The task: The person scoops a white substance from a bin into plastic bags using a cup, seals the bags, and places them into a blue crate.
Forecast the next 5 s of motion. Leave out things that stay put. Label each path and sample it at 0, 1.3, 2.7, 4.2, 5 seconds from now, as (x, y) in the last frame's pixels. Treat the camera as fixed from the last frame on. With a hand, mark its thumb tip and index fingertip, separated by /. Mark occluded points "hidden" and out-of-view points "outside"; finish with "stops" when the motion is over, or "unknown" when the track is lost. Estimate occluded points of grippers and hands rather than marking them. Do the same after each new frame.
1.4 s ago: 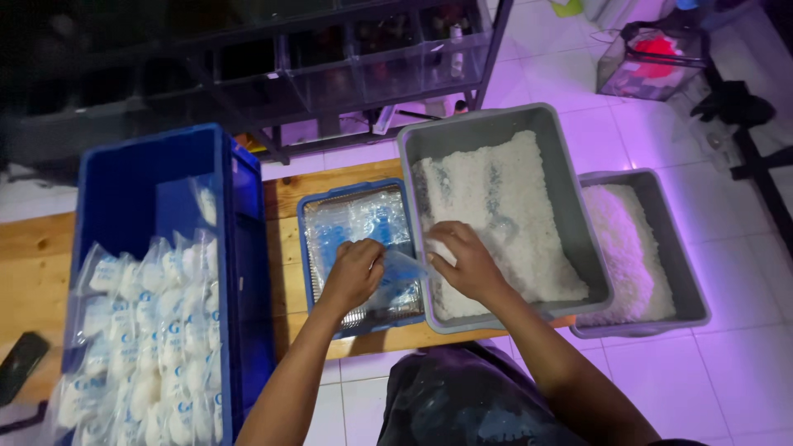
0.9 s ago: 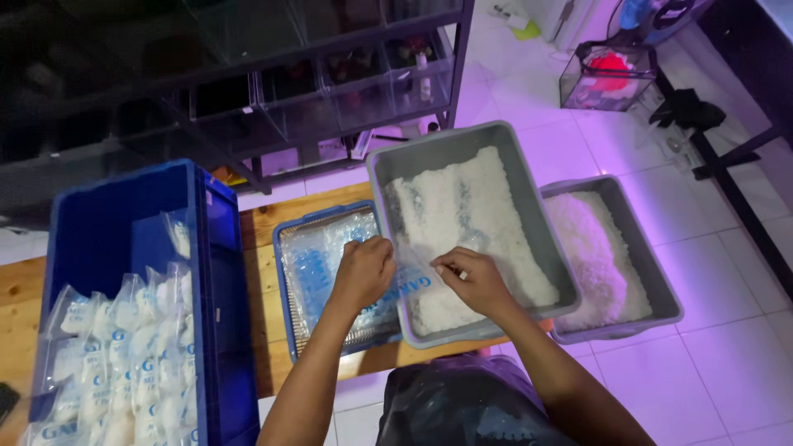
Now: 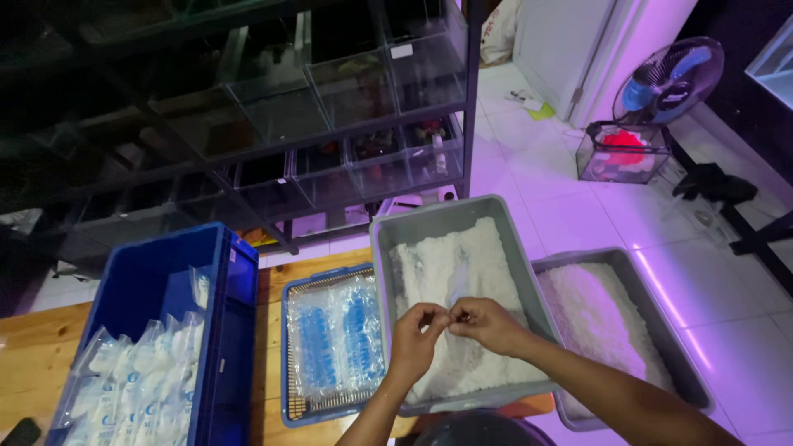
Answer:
clear plastic bag with blue print: (446, 334) (446, 324) (393, 333) (422, 305) (393, 313)
clear plastic cup: hidden hidden (448, 278) (430, 288) (467, 276)
left hand: (446, 317)/(446, 315) (463, 347)/(442, 292) (420, 331)/(390, 309) (436, 311)/(415, 277) (421, 315)/(385, 288)
right hand: (449, 328)/(451, 327) (450, 343)/(443, 318) (450, 290)/(444, 267) (423, 303)/(429, 269) (467, 288)/(466, 263)

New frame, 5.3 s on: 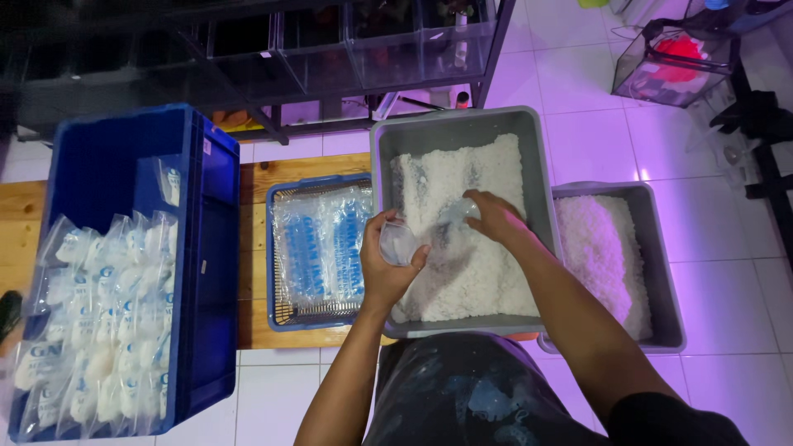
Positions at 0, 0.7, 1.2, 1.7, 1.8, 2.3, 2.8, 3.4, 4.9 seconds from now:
clear plastic bag with blue print: (398, 243) (409, 249) (434, 247) (423, 248) (422, 248) (394, 251) (388, 280) (421, 263) (410, 261)
clear plastic cup: (461, 213) (464, 231) (465, 223) (440, 240) (439, 240) (456, 185) (435, 216) (474, 217) (486, 187)
left hand: (427, 248)/(392, 213) (435, 254)/(404, 220) (455, 257)/(429, 216) (448, 257)/(423, 218) (446, 258)/(422, 219) (419, 254)/(384, 221) (415, 283)/(379, 250) (445, 269)/(415, 232) (435, 263)/(402, 230)
right hand: (469, 223)/(465, 197) (468, 223)/(474, 207) (456, 224)/(477, 199) (432, 255)/(436, 217) (429, 253)/(434, 218) (452, 192)/(462, 167) (433, 227)/(431, 203) (481, 207)/(492, 196) (488, 199)/(484, 172)

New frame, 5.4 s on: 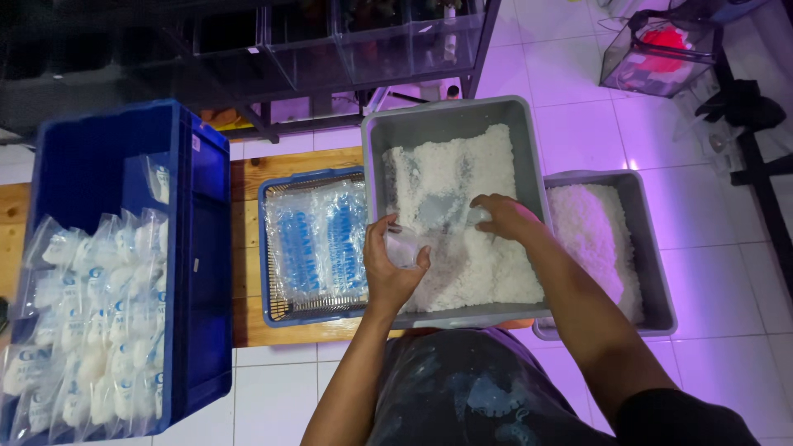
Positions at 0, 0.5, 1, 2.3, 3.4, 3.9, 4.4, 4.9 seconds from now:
clear plastic bag with blue print: (403, 248) (421, 250) (429, 249) (399, 261) (439, 247) (418, 248) (417, 251) (436, 252)
clear plastic cup: (478, 217) (475, 222) (452, 228) (459, 224) (468, 228) (429, 246) (426, 239) (462, 215)
left hand: (425, 249)/(392, 219) (440, 257)/(414, 221) (445, 259)/(422, 215) (420, 262)/(389, 231) (459, 263)/(429, 214) (445, 271)/(408, 218) (437, 246)/(411, 232) (449, 259)/(420, 227)
right hand: (479, 227)/(475, 208) (483, 212)/(489, 196) (437, 239)/(460, 202) (463, 237)/(457, 214) (454, 235)/(477, 203) (419, 261)/(424, 226) (421, 259)/(423, 219) (479, 197)/(488, 207)

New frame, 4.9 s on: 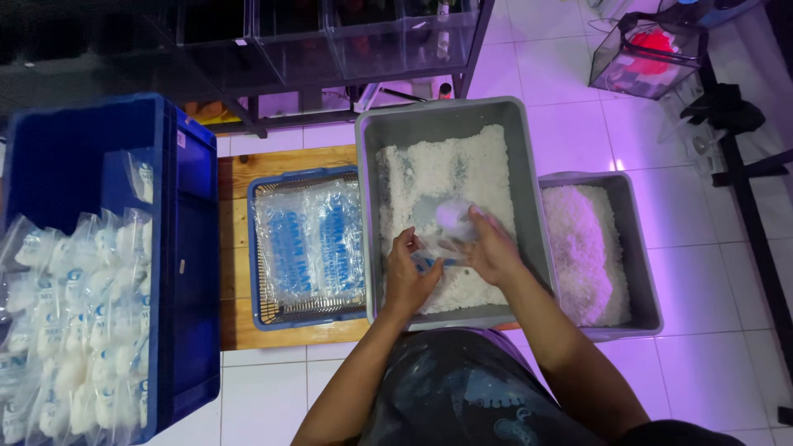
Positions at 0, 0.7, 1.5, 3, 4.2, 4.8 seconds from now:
clear plastic bag with blue print: (428, 256) (406, 257) (385, 256) (409, 246) (429, 245) (391, 260)
clear plastic cup: (455, 219) (437, 210) (439, 231) (441, 212) (477, 232) (440, 253)
left hand: (441, 264)/(412, 231) (427, 271)/(392, 225) (414, 263)/(378, 228) (429, 252)/(402, 218) (452, 253)/(426, 217) (416, 266)/(382, 233)
right hand: (472, 202)/(480, 210) (454, 196)/(452, 197) (434, 240)/(433, 218) (434, 220)/(451, 186) (475, 227)/(478, 229) (435, 266)/(435, 232)

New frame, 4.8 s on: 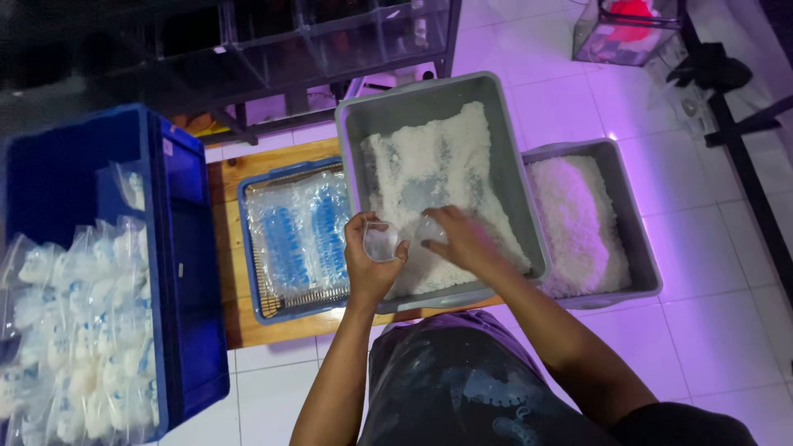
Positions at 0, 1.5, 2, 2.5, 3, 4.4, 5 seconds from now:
clear plastic bag with blue print: (380, 242) (418, 229) (412, 229) (387, 242) (383, 244) (414, 234) (375, 244)
clear plastic cup: (430, 232) (445, 201) (419, 218) (466, 189) (447, 222) (431, 207) (439, 215)
left hand: (406, 245)/(369, 215) (437, 239)/(410, 198) (430, 240)/(405, 201) (410, 248)/(376, 218) (407, 250)/(372, 220) (429, 245)/(403, 208) (398, 248)/(362, 219)
right hand: (426, 245)/(423, 212) (432, 206)/(447, 172) (410, 234)/(410, 198) (455, 198)/(464, 175) (440, 228)/(441, 210) (419, 224)/(429, 180) (430, 225)/(433, 202)

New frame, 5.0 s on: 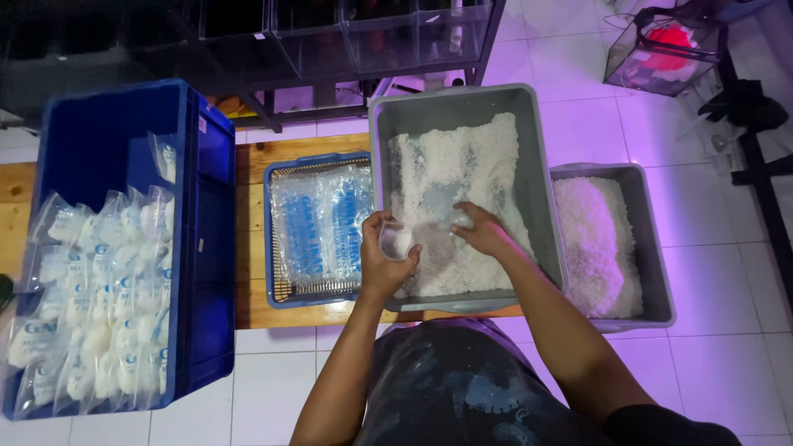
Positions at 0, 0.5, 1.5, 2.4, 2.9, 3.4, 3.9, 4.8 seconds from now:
clear plastic bag with blue print: (396, 242) (408, 240) (425, 233) (400, 240) (402, 239) (421, 235) (417, 236) (434, 217)
clear plastic cup: (460, 221) (450, 235) (434, 224) (434, 219) (456, 220) (454, 203) (422, 228) (480, 215)
left hand: (418, 248)/(386, 215) (430, 252)/(397, 214) (444, 247)/(421, 208) (422, 250)/(389, 216) (422, 250)/(392, 215) (445, 247)/(412, 206) (441, 249)/(411, 212) (455, 227)/(424, 186)
right hand: (450, 229)/(454, 207) (458, 226)/(456, 216) (420, 241)/(431, 200) (433, 227)/(428, 207) (452, 219)/(452, 203) (448, 202)/(460, 173) (409, 246)/(417, 201) (419, 254)/(437, 211)

